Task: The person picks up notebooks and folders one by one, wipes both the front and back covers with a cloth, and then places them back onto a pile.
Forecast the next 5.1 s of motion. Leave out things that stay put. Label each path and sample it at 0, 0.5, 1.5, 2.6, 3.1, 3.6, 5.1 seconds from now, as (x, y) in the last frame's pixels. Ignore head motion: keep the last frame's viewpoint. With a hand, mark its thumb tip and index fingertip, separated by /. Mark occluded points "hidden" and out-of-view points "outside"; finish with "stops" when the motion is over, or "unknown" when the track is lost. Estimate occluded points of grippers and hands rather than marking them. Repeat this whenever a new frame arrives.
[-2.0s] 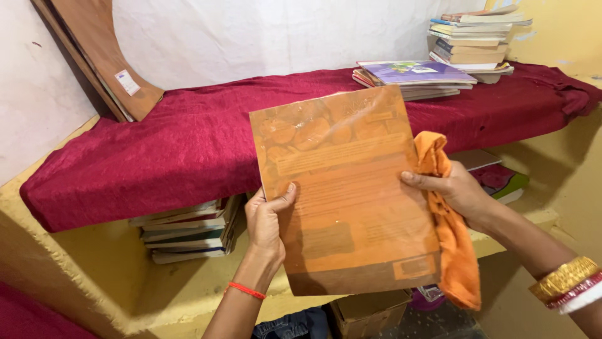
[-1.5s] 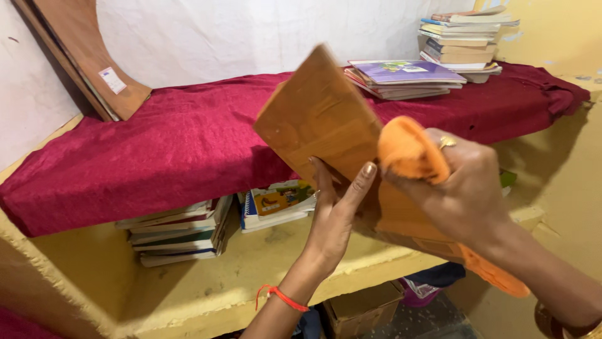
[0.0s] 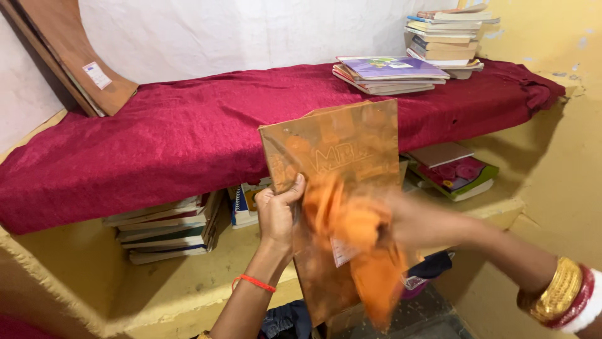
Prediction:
brown paper-covered notebook: (340, 207) (320, 206) (321, 213) (326, 215) (323, 218) (319, 204) (309, 203)
orange cloth: (362, 240) (373, 181) (349, 156) (340, 152) (361, 132) (380, 114) (363, 173)
left hand: (300, 177)/(305, 176) (280, 178)/(286, 177) (277, 185)/(284, 184) (283, 191)/(289, 189) (280, 188)/(288, 187) (278, 181)/(285, 181) (267, 182)/(273, 183)
right hand: (376, 240)/(361, 227) (405, 190)/(383, 181) (362, 177)/(349, 155) (356, 185)/(338, 161) (388, 160)/(360, 147) (411, 131)/(392, 109) (390, 163)/(366, 150)

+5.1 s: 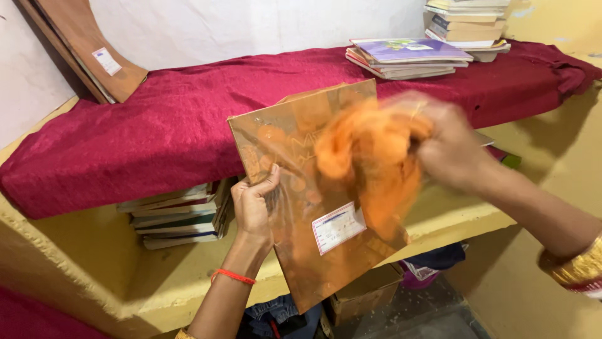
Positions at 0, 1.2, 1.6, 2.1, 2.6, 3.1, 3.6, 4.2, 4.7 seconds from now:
orange cloth: (374, 160) (381, 102) (386, 170) (408, 246) (429, 295) (438, 280) (425, 260) (453, 286) (422, 244)
right hand: (403, 149)/(378, 135) (416, 122)/(396, 103) (410, 152)/(380, 137) (404, 205)/(374, 201) (403, 256)/(384, 259) (433, 247)/(428, 251) (432, 223)/(416, 223) (442, 250)/(429, 255) (433, 214)/(427, 215)

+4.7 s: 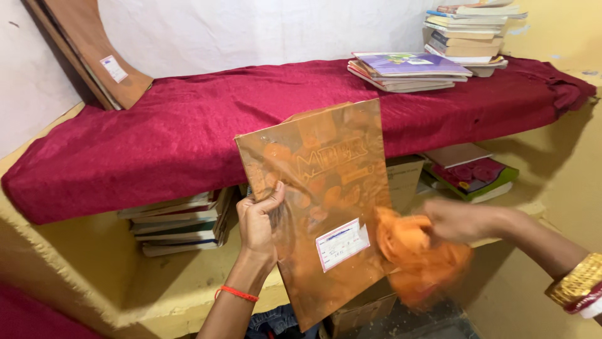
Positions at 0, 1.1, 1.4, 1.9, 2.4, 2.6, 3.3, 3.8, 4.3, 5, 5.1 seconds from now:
brown paper-covered notebook: (320, 209) (399, 173) (390, 170) (431, 225) (411, 212) (390, 209) (368, 204) (343, 173) (250, 60) (164, 15) (166, 16)
orange cloth: (419, 254) (465, 180) (440, 215) outside outside (458, 271) (479, 175) (456, 266) (421, 123) (332, 111) (330, 111)
left hand: (279, 187)/(286, 188) (412, 188)/(395, 174) (422, 163)/(445, 166) (415, 189)/(420, 188) (390, 183)/(396, 183) (370, 178)/(375, 176) (338, 174)/(345, 174) (295, 141)/(300, 141) (171, 35)/(183, 26) outside outside
right hand: (429, 224)/(423, 226) (437, 195)/(452, 179) (447, 235)/(443, 202) (462, 334)/(426, 300) (454, 327)/(418, 311) (465, 259)/(451, 243) (501, 198)/(485, 168) (466, 244)/(461, 237) (429, 88)/(424, 75) (311, 106)/(325, 89) (313, 107)/(327, 93)

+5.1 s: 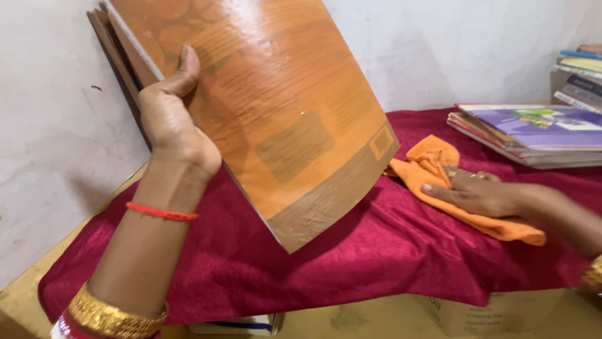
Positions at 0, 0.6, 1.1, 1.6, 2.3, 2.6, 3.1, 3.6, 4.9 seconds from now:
brown paper-covered notebook: (263, 94) (305, 90) (270, 61) (215, 70) (162, 88) (165, 91) (154, 92) (160, 92) (167, 91)
orange cloth: (447, 190) (429, 203) stops
left hand: (189, 54)/(197, 43) (230, 44)/(242, 43) (184, 74)/(186, 71) (178, 111)/(145, 89) (164, 116)/(148, 90) (161, 114)/(149, 91) (163, 116)/(151, 81) (183, 124)/(175, 104) (195, 144)/(181, 111)
right hand: (428, 189)/(440, 163) (368, 92)/(362, 97) (296, 58)/(305, 72) (228, 65)/(239, 81) (168, 103)/(170, 81) (165, 98)/(173, 85) (177, 157)/(195, 121) (186, 169)/(203, 128) (191, 160)/(201, 152)

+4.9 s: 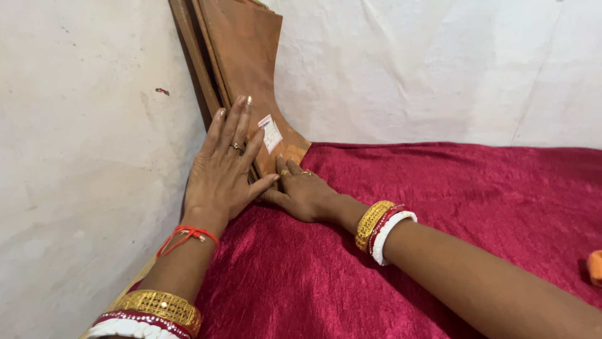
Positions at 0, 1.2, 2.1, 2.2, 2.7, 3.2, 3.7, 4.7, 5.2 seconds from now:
orange cloth: (594, 266) (594, 266) (594, 266) (594, 266) (594, 266) (594, 266) (594, 266) (594, 266) outside
purple notebook with flower picture: outside outside outside outside outside outside outside (503, 133) (458, 142)
left hand: (276, 175)/(261, 123) (268, 146)/(259, 100) (414, 178)/(415, 154) (467, 189)/(469, 161) outside outside outside (449, 135)/(429, 123) (397, 145)/(387, 131)
right hand: (263, 193)/(272, 175) (262, 203)/(281, 153) (535, 239)/(539, 194) (591, 246)/(594, 203) outside outside outside outside outside

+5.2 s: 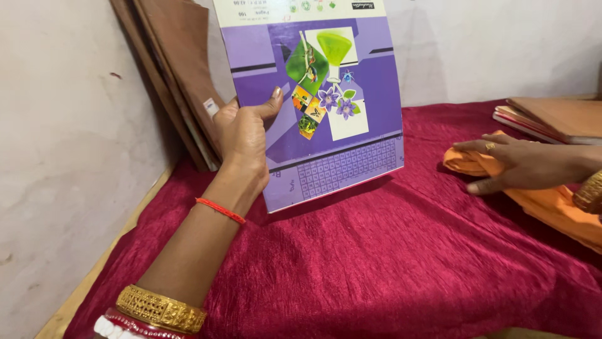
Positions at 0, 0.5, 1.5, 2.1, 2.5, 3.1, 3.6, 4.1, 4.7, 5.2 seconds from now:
orange cloth: (531, 193) (566, 171) outside hidden outside hidden hidden hidden hidden outside
purple notebook with flower picture: (320, 89) (374, 94) outside outside outside outside (537, 239) (529, 246) (591, 243) outside
left hand: (282, 94)/(278, 87) (338, 101)/(332, 93) outside outside (583, 240)/(572, 228) (531, 251)/(522, 238) (493, 270)/(473, 254) (484, 275)/(467, 260) (539, 266)/(524, 253) (599, 279)/(585, 264)
right hand: (473, 196)/(461, 157) (510, 142)/(507, 115) outside outside outside unknown

